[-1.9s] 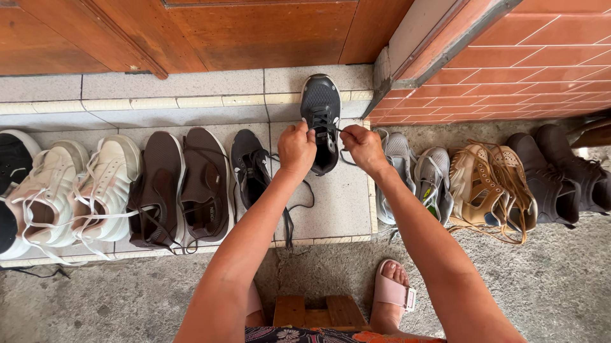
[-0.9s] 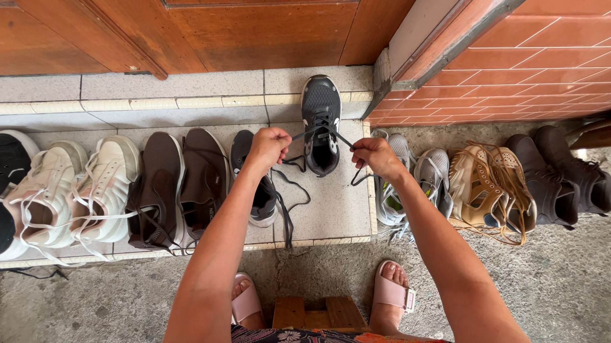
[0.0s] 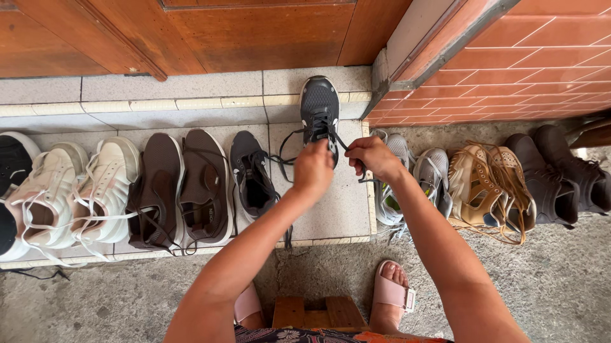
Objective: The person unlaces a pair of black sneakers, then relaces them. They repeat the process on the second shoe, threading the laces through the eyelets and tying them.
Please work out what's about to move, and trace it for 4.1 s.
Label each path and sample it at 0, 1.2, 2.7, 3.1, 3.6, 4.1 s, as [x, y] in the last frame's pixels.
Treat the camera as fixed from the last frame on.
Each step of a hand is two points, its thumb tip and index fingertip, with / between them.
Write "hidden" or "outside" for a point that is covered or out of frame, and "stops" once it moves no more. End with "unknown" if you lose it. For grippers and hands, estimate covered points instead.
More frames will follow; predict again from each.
black shoelace: [323, 130] [335, 124] [323, 125] [323, 125] [322, 125] [316, 133]
left hand: [324, 152]/[325, 141] [327, 138]/[322, 140] [328, 137]/[330, 126] [326, 139]/[330, 130] [324, 135]/[331, 133] [323, 154]/[319, 156]
right hand: [348, 154]/[345, 156] [439, 109]/[435, 111] [340, 129]/[340, 124] [337, 133]/[339, 129] [336, 130]/[336, 119] [329, 156]/[336, 156]

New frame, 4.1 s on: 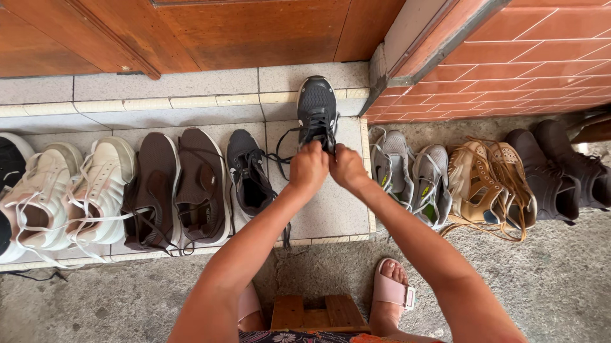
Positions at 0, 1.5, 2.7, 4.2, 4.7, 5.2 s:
black shoelace: [314, 131] [301, 135] [296, 129] [301, 143] [306, 142] [309, 138]
left hand: [322, 151]/[318, 154] [260, 181]/[257, 187] [243, 131]/[244, 130] [295, 139]/[294, 145] [301, 138]/[303, 141] [296, 135]/[299, 137]
right hand: [328, 154]/[335, 154] [329, 155]/[337, 155] [329, 154]/[338, 153] [311, 146]/[310, 140] [315, 135]/[314, 131] [320, 140]/[313, 135]

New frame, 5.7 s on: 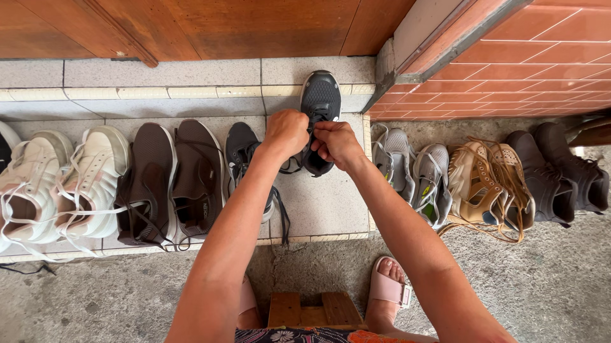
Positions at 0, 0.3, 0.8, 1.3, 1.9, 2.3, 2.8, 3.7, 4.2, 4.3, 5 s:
black shoelace: [310, 130] [313, 124] [307, 127] [330, 131] [322, 127] [316, 123] [325, 129] [315, 130] stops
left hand: [300, 130]/[300, 128] [304, 134]/[302, 131] [314, 150]/[302, 141] [303, 144]/[300, 141] [308, 145]/[301, 142] [303, 140]/[296, 139] [303, 138]/[296, 138] [286, 128]/[286, 138] [313, 146]/[309, 150] [306, 145]/[302, 146] [324, 152]/[321, 139]
right hand: [317, 130]/[312, 126] [315, 130]/[308, 128] [320, 127]/[314, 131] [378, 137]/[375, 145] [349, 140]/[352, 129] [333, 129]/[334, 127] [354, 146]/[358, 147] [350, 177]/[354, 176] [323, 142]/[314, 153] [328, 147]/[323, 148] [332, 152]/[336, 153]

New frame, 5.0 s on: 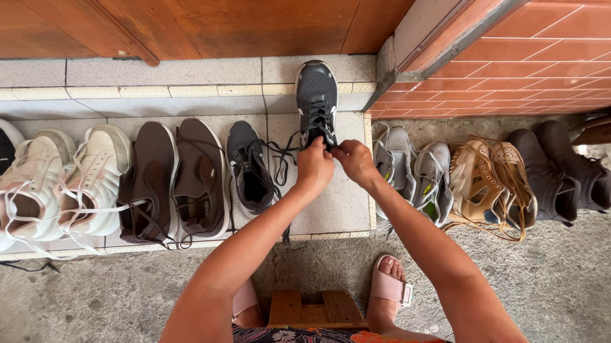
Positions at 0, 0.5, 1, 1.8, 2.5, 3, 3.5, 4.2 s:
black shoelace: [318, 128] [331, 131] [334, 135] [325, 124] [326, 124] [325, 124] stops
left hand: [326, 151]/[323, 137] [322, 148]/[319, 129] [322, 138]/[322, 127] [324, 138]/[326, 126] [327, 138]/[326, 126] [324, 138]/[327, 125] stops
right hand: [334, 151]/[339, 152] [382, 153]/[382, 161] [383, 143]/[374, 144] [346, 127]/[342, 129] [341, 135]/[340, 133] [341, 133]/[341, 133] [334, 132]/[339, 134] [338, 128]/[339, 132]

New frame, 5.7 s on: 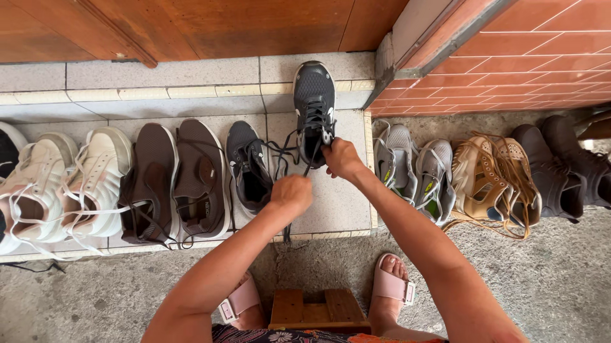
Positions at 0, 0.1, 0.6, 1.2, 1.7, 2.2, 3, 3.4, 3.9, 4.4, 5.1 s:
black shoelace: [315, 138] [314, 143] [317, 151] [314, 133] [297, 130] [312, 131] [317, 134] [317, 134] [312, 129] [319, 124] [312, 128]
left hand: [303, 190]/[300, 190] [296, 205]/[293, 206] [314, 243]/[310, 244] [295, 146]/[294, 139] [266, 130]/[271, 129] [297, 131]/[299, 125] [303, 143]/[297, 142] [311, 143]/[293, 144] [293, 126]/[294, 122] [310, 136]/[316, 118] [324, 137]/[326, 138]
right hand: [323, 147]/[328, 158] [323, 148]/[328, 159] [325, 147]/[329, 157] [328, 150]/[334, 149] [301, 164]/[298, 151] [317, 147]/[323, 144] [329, 161]/[332, 169] [332, 158]/[336, 165] [325, 134]/[330, 131] [335, 125]/[334, 123] [328, 130]/[331, 127]

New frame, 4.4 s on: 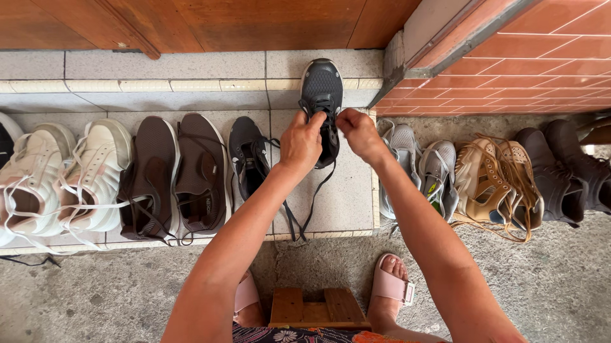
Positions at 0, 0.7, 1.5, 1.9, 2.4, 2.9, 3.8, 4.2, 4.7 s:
black sneaker: [321, 111] [322, 110] [319, 127] [319, 127] [319, 127] [319, 127] [319, 127] [319, 127] [326, 117]
black shoelace: [325, 121] [317, 124] [318, 133] [304, 137] [313, 128] [324, 137] [321, 126] [310, 137] [315, 126]
left hand: [316, 132]/[322, 115] [330, 134]/[332, 135] [314, 144]/[314, 133] [269, 115]/[275, 114] [309, 122]/[316, 126] [322, 134]/[330, 127] [314, 122]/[316, 125] [284, 109]/[289, 108] [294, 142]/[298, 143]
right hand: [340, 122]/[340, 120] [334, 127]/[337, 124] [321, 177]/[316, 152] [332, 149]/[328, 145] [327, 130]/[325, 129] [333, 126]/[332, 122] [325, 122]/[325, 119] [332, 133]/[327, 129] [309, 144]/[318, 128]

